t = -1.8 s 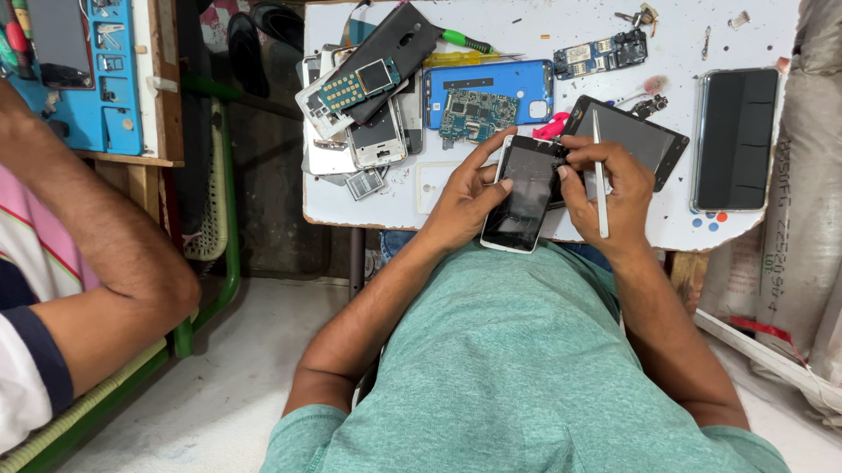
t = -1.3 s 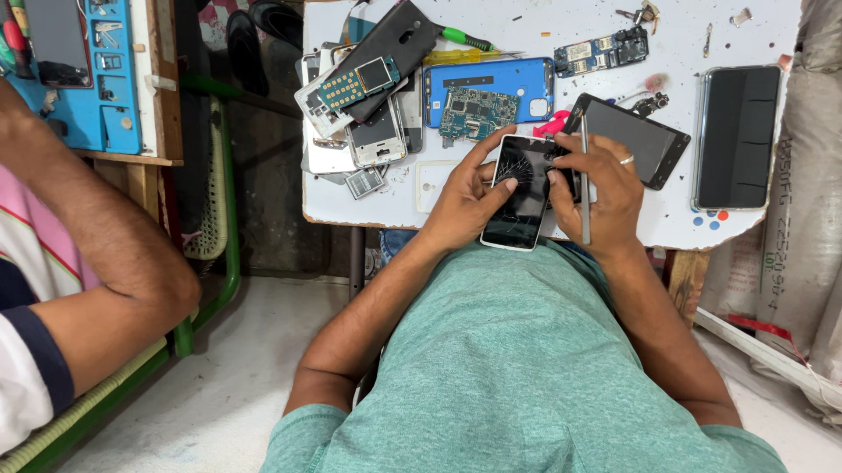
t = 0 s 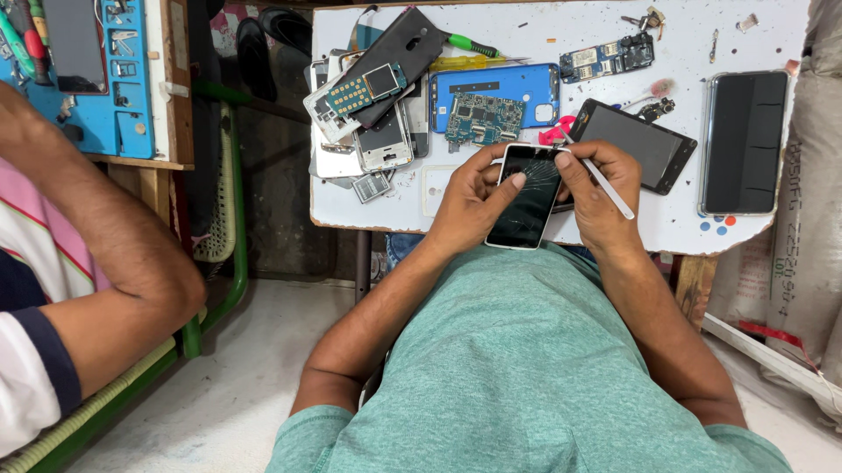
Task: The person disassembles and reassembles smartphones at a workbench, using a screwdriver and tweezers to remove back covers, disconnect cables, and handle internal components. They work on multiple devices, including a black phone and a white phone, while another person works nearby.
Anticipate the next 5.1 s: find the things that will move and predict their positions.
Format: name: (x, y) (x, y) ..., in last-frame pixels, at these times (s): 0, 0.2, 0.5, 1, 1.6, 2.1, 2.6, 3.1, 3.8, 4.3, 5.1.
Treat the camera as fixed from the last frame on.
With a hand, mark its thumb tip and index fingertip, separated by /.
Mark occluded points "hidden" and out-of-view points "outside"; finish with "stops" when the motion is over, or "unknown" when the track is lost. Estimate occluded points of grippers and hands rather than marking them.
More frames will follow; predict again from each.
white smartphone with cracked screen: (525, 197) (523, 197) (520, 201) (519, 195) (491, 193) (492, 198) (490, 194) (483, 169) (493, 170) stops
metal tweezers: (600, 177) (598, 180) (596, 178) (592, 180) (615, 186) (623, 189) (612, 191) (606, 187) (523, 225) (529, 226) (558, 228)
left hand: (520, 179)/(524, 148) (517, 171)/(523, 158) (519, 168)/(519, 160) (515, 157)/(519, 135) (476, 188)/(534, 135) (468, 195)/(539, 142) (465, 180)/(532, 138) (463, 160)/(516, 110) (477, 163)/(518, 107) (473, 169)/(522, 104) (465, 173)/(517, 107)
right hand: (559, 158)/(557, 156) (555, 163)/(556, 161) (552, 157)/(553, 160) (549, 168)/(550, 153) (579, 174)/(577, 156) (590, 173)/(588, 158) (576, 170)/(574, 157) (569, 172)/(570, 159) (492, 222)/(502, 212) (494, 221)/(507, 213) (512, 227)/(522, 216)

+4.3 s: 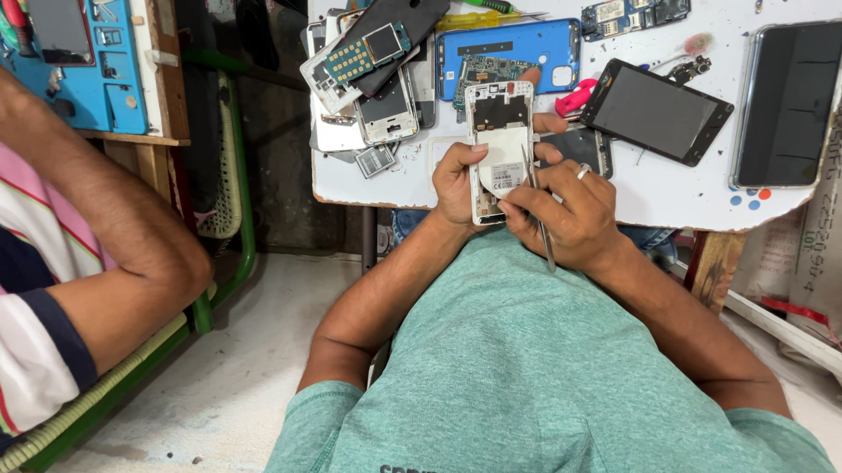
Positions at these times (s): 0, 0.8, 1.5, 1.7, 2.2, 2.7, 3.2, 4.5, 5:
white smartphone with cracked screen: (501, 152) (496, 154) (492, 153) (492, 154) (495, 150) (505, 157) (507, 155) (514, 164) (516, 165)
metal tweezers: (538, 208) (569, 209) (569, 204) (569, 203) (540, 214) (543, 210) (552, 194) (582, 164) (586, 156)
left hand: (479, 148)/(532, 76) (470, 152)/(526, 81) (470, 153)/(525, 81) (470, 153)/(525, 80) (478, 135)/(517, 74) (491, 140)/(534, 82) (496, 136)/(541, 98) (501, 126)/(553, 150) (498, 122)/(555, 140)
right hand: (501, 203)/(515, 194) (521, 209)/(531, 197) (533, 197)/(536, 188) (535, 195)/(535, 186) (494, 226)/(505, 188) (514, 191)/(521, 187) (525, 180)/(532, 177) (546, 145)/(557, 143) (550, 135)/(554, 131)

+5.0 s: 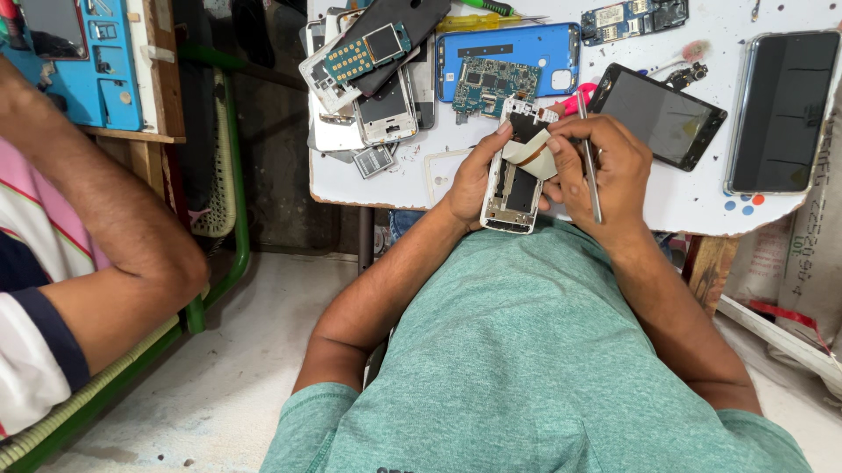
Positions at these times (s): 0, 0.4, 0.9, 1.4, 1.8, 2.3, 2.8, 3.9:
metal tweezers: (589, 159) (590, 146) (597, 146) (597, 153) (548, 217) (542, 221) (606, 170) (595, 206)
left hand: (501, 123)/(557, 142) (506, 124)/(560, 146) (511, 129)/(559, 157) (524, 147)/(558, 156) (514, 140)/(555, 137) (511, 139)/(551, 105) (508, 158)/(550, 128) (513, 173)/(554, 114)
right hand: (553, 137)/(558, 134) (553, 126)/(556, 124) (561, 123)/(563, 127) (554, 137)/(566, 131) (508, 212)/(518, 201) (504, 230)/(512, 216) (560, 162)/(572, 153) (547, 207)/(558, 197)

